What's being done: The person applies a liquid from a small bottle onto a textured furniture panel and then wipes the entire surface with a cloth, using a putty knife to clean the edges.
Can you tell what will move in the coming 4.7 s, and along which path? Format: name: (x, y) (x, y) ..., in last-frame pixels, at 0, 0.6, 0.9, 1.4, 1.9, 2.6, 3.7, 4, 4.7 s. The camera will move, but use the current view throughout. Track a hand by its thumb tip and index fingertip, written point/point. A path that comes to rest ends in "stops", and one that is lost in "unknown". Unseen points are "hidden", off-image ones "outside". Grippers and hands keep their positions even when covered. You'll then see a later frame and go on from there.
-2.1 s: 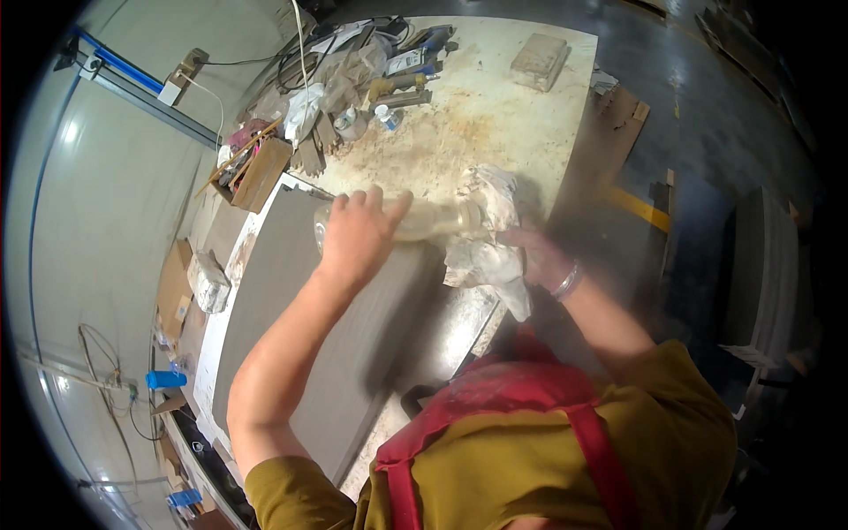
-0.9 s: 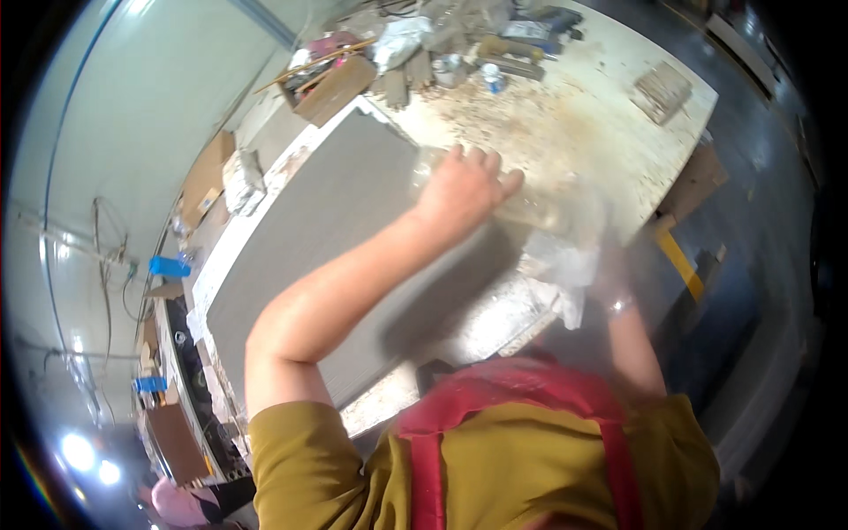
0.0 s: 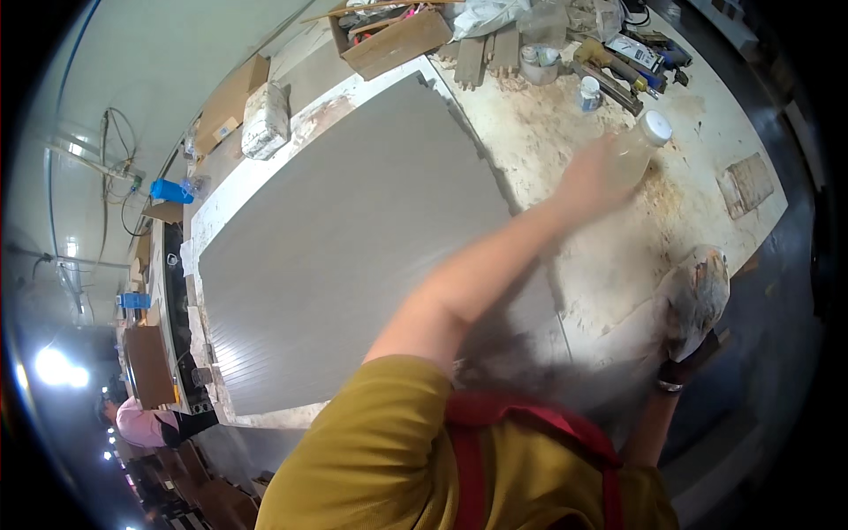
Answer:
stained white cloth: (694, 299) (675, 264) (368, 204) (453, 150) (455, 143) (471, 111) (428, 104) (441, 84) (444, 87)
left hand: (642, 199)/(616, 133) (363, 163)/(344, 131) (262, 182)/(251, 169) (270, 186)/(268, 189) stops
right hand: (704, 329)/(697, 309) (713, 292)/(691, 252) (373, 221)/(369, 196) (446, 165)/(447, 156) (431, 158)/(436, 148) (431, 121)/(442, 118) (403, 110)/(412, 106) (406, 100)/(411, 94) (405, 97)/(414, 93)

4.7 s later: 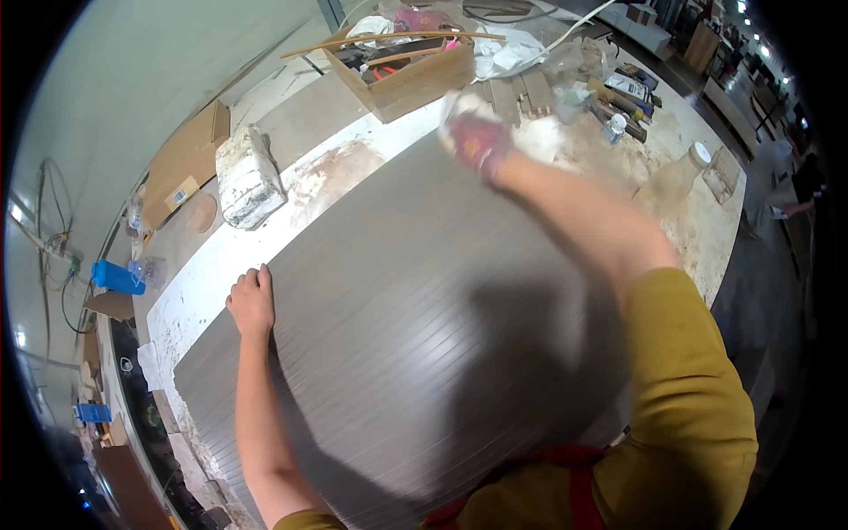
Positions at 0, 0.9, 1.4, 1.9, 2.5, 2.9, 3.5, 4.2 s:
stained white cloth: (493, 130) (448, 130) (478, 111) (495, 105) (342, 226) (424, 154) (464, 153) (495, 131)
right hand: (448, 142)/(453, 138) (420, 139)/(419, 133) (459, 113)/(460, 104) (477, 98)/(479, 90) (325, 257)/(314, 243) (384, 169)/(382, 156) (442, 168)/(446, 158) (462, 147)/(464, 140)

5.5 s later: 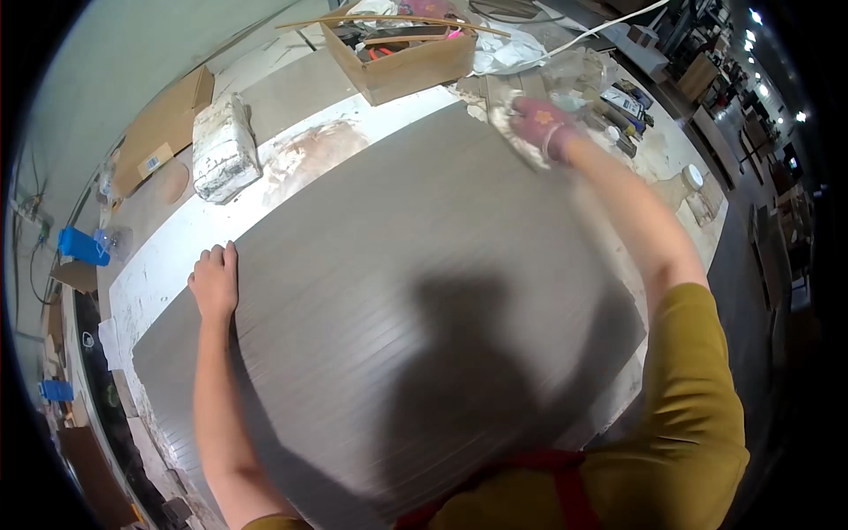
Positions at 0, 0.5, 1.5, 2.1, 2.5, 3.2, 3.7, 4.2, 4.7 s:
stained white cloth: (533, 130) (444, 130) (246, 282) (380, 166) (302, 248) (409, 253) (437, 236) (504, 214) (510, 210)
left hand: (230, 253)/(224, 260) (191, 293)/(184, 285) (184, 309)/(176, 298) (184, 303)/(177, 295) (183, 305)/(176, 296) (180, 306)/(172, 296) (183, 301)/(175, 291) (193, 290)/(184, 280) (190, 293)/(181, 284)
right hand: (510, 127)/(511, 119) (428, 119)/(433, 105) (224, 303)/(219, 289) (371, 180)/(361, 177) (270, 270)/(264, 254) (390, 276)/(382, 263) (437, 257)/(417, 241) (466, 237)/(461, 218) (472, 222)/(467, 209)

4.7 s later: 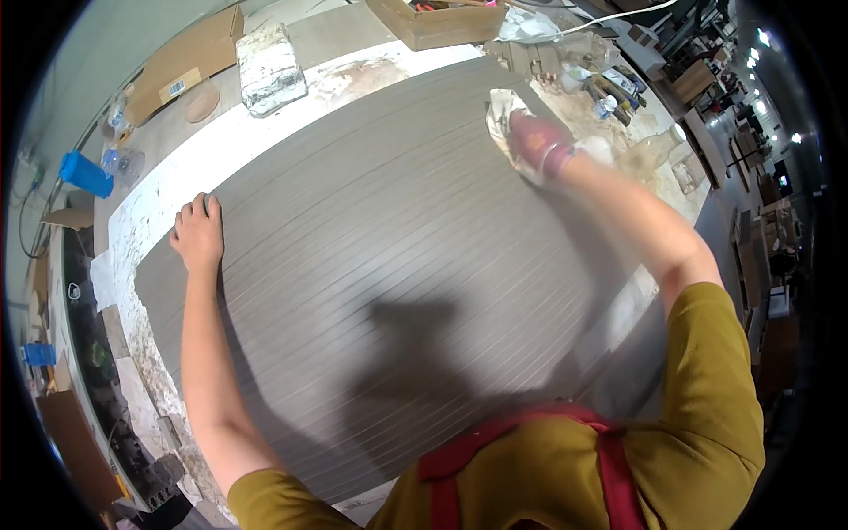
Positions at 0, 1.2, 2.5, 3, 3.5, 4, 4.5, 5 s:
stained white cloth: (527, 136) (504, 111) (509, 138) (601, 183) (574, 202) (605, 185) (597, 188) (576, 204)
left hand: (209, 205)/(198, 200) (210, 207)/(198, 200) (199, 211)/(189, 205) (296, 288)/(277, 248) (380, 357)/(371, 312) stops
right hand: (496, 144)/(491, 135) (476, 107)/(479, 103) (458, 147)/(459, 136) (569, 178)/(566, 176) (568, 181)/(567, 174) (586, 182)/(583, 174) (578, 175)/(576, 171) (553, 216)/(551, 209)

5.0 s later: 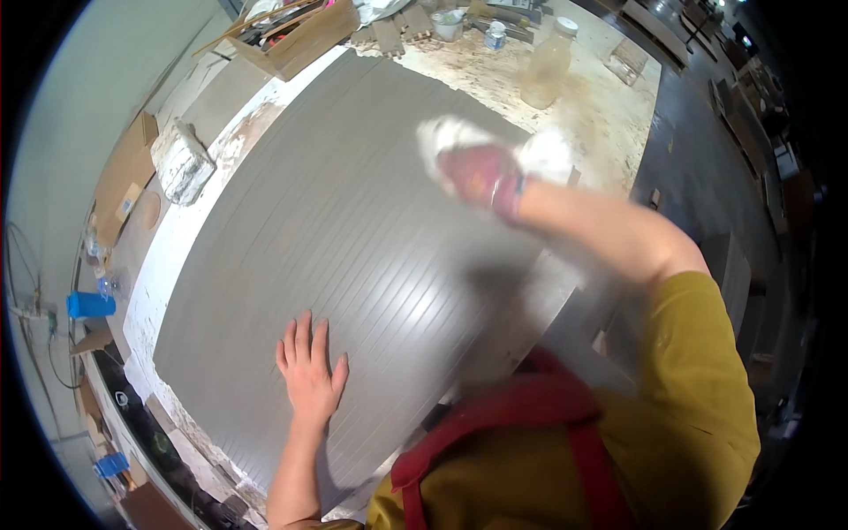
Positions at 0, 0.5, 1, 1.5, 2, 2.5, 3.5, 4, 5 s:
clear plastic bottle with white cap: (547, 68) (547, 68) (547, 68) (547, 68) (547, 68) (547, 68) (547, 68) (547, 68) (576, 114)
stained white cloth: (484, 155) (474, 186) (508, 138) (517, 124) (585, 123) (477, 258) (592, 138) (610, 166) (605, 174)
left hand: (341, 361)/(320, 327) (338, 362)/(318, 327) (336, 362)/(316, 329) (336, 363)/(316, 328) (334, 360)/(314, 324) (410, 403)/(382, 356) (424, 375)/(406, 344) (515, 85)/(485, 66) (561, 103)/(594, 93)
right hand: (462, 177)/(459, 170) (456, 188)/(455, 181) (487, 140)/(478, 132) (504, 132)/(495, 125) (552, 104)/(551, 103) (467, 271)/(469, 265) (613, 109)/(599, 103) (634, 162)/(622, 146) (621, 162)/(611, 152)

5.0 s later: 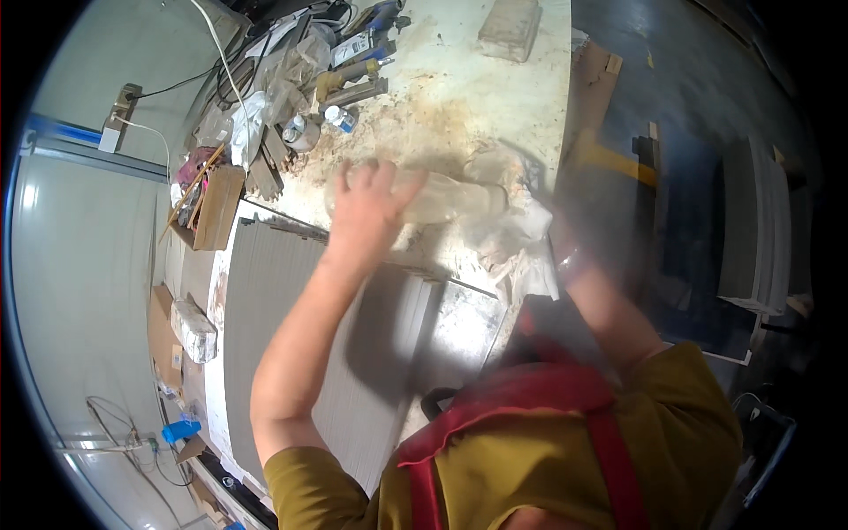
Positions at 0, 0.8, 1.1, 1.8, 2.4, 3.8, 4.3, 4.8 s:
clear plastic bottle with white cap: (421, 197) (442, 208) (400, 125) (366, 136) (366, 136) (366, 136) (366, 136) hidden
stained white cloth: (511, 223) (515, 219) (535, 179) (382, 270) (370, 304) (438, 225) (408, 245) (363, 456)
left hand: (390, 207)/(420, 169) (411, 218)/(433, 177) (400, 171)/(370, 131) (349, 411)/(309, 384) (396, 461)/(359, 441) (390, 481)/(355, 466) (384, 497)/(347, 484) (375, 511)/(333, 506)
right hand: (529, 193)/(512, 189) (537, 190)/(519, 185) (577, 181)/(563, 174) (402, 292)/(392, 274) (371, 312)/(367, 297) (414, 230)/(412, 215) (388, 249)/(384, 217) (380, 470)/(371, 467)

